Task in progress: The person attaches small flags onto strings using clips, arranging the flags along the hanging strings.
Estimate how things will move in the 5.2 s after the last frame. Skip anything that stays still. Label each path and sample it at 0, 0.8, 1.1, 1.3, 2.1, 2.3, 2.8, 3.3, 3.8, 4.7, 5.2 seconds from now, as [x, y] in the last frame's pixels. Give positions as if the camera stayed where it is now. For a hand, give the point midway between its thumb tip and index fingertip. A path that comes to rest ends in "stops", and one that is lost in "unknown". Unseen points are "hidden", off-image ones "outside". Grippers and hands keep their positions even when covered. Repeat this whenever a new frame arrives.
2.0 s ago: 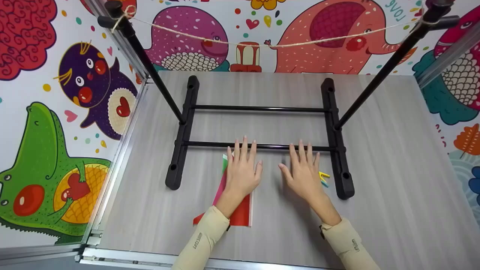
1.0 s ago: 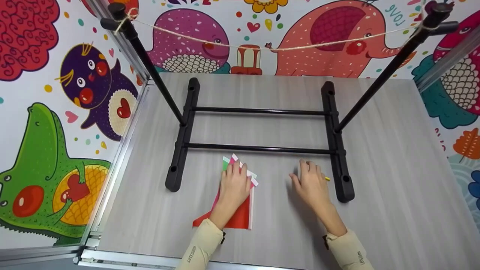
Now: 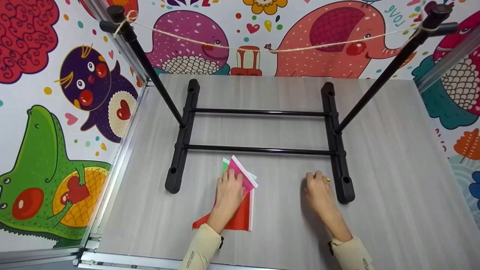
pink triangular flag: [241, 180] [238, 186] [241, 189] [240, 190] [243, 189] [248, 187] [250, 182] [244, 186] [238, 187] [238, 183] [246, 175]
green triangular flag: [226, 167] [226, 167] [226, 167] [226, 167] [226, 167] [238, 204] [235, 187] [235, 194] stops
red clothespin: hidden [310, 183] [310, 183] [310, 183] [310, 183] [310, 183] [310, 183] [311, 184] [310, 186] [312, 170] [312, 165]
left hand: [241, 186] [236, 179] [244, 173] [244, 171] [235, 169] [235, 172] [233, 173] [229, 172] [229, 172] [229, 169] [232, 161]
right hand: [307, 188] [315, 186] [317, 185] [319, 186] [320, 187] [319, 187] [316, 187] [315, 192] [315, 194] [314, 177] [316, 171]

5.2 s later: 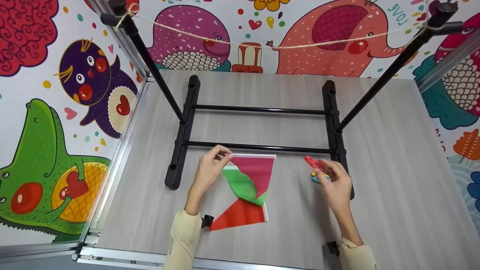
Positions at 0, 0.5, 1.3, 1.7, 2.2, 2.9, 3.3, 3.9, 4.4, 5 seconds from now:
pink triangular flag: [257, 170] [265, 160] [268, 149] [271, 146] [279, 132] [286, 117] [293, 110] [301, 104] [308, 95] [309, 87]
red clothespin: [313, 163] [317, 158] [326, 151] [331, 147] [343, 130] [360, 112] [360, 109] [366, 100] [371, 89] [380, 78]
left hand: [232, 158] [233, 150] [232, 138] [233, 134] [242, 121] [245, 105] [251, 96] [260, 88] [266, 80] [272, 76]
right hand: [317, 169] [320, 164] [333, 159] [339, 154] [352, 136] [369, 120] [369, 116] [370, 109] [378, 95] [387, 87]

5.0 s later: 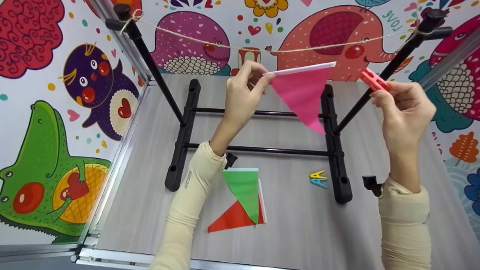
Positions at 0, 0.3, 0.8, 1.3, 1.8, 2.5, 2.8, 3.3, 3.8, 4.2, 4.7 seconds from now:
pink triangular flag: [305, 89] [307, 87] [312, 81] [316, 79] [318, 78] [319, 76] [320, 75] [323, 73] stops
red clothespin: [374, 80] [374, 78] [376, 69] [376, 62] [371, 49] [370, 42] [370, 41] [370, 43] [370, 41] [366, 39] [360, 42]
left hand: [270, 78] [272, 75] [277, 68] [281, 65] [284, 63] [285, 59] [287, 58] [290, 57] [292, 56] stops
right hand: [381, 89] [382, 87] [385, 75] [387, 67] [388, 53] [389, 43] [388, 44] [390, 43] [389, 39] [382, 37] [373, 39]

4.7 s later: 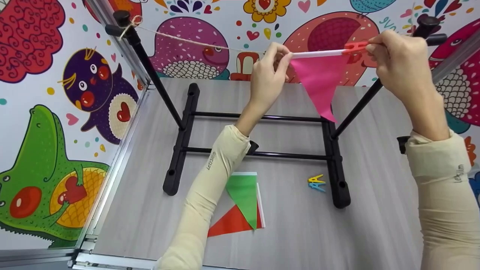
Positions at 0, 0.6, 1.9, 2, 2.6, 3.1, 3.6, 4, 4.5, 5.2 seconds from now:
pink triangular flag: [321, 76] [321, 76] [313, 64] [316, 68] stops
red clothespin: [356, 48] [352, 50] [354, 45] [353, 48] [349, 66] stops
left hand: [291, 59] [293, 57] [288, 55] [287, 56] [277, 63] [267, 76] [264, 103] [259, 124] [252, 140] [253, 154]
right hand: [369, 45] [361, 50] [369, 38] [371, 35] [371, 50] [361, 76] [341, 108] [323, 131] [314, 150] [305, 160]

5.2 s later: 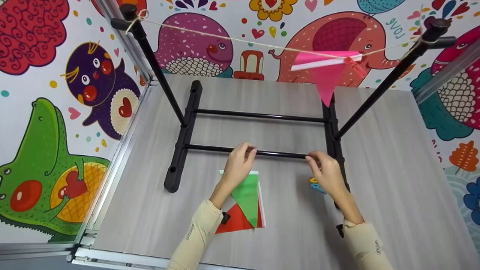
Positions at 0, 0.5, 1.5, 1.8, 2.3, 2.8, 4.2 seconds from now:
left hand: [256, 153] [259, 159] [258, 169] [258, 169] [254, 171] [250, 174] [245, 180]
right hand: [307, 160] [302, 165] [305, 171] [306, 173] [306, 179] [311, 184] [317, 185]

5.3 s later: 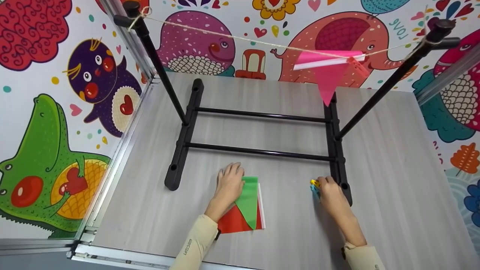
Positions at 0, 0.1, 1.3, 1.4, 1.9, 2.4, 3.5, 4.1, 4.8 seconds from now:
green triangular flag: [247, 197] [248, 197] [245, 195] [244, 194] [244, 189] [245, 185] [246, 173] [247, 167] [244, 160]
red triangular flag: [236, 221] [236, 221] [236, 221] [236, 221] [236, 221] [241, 216] [246, 206] [249, 203] [249, 203]
yellow clothespin: [315, 183] [315, 183] [313, 180] [313, 179] [312, 174] [313, 173] [314, 170] [314, 170] [316, 166]
left hand: [243, 182] [243, 182] [237, 179] [237, 178] [239, 174] [234, 171] [234, 165] [232, 161] [229, 156]
right hand: [321, 187] [321, 188] [319, 188] [319, 187] [317, 181] [317, 180] [317, 179] [316, 179] [318, 174]

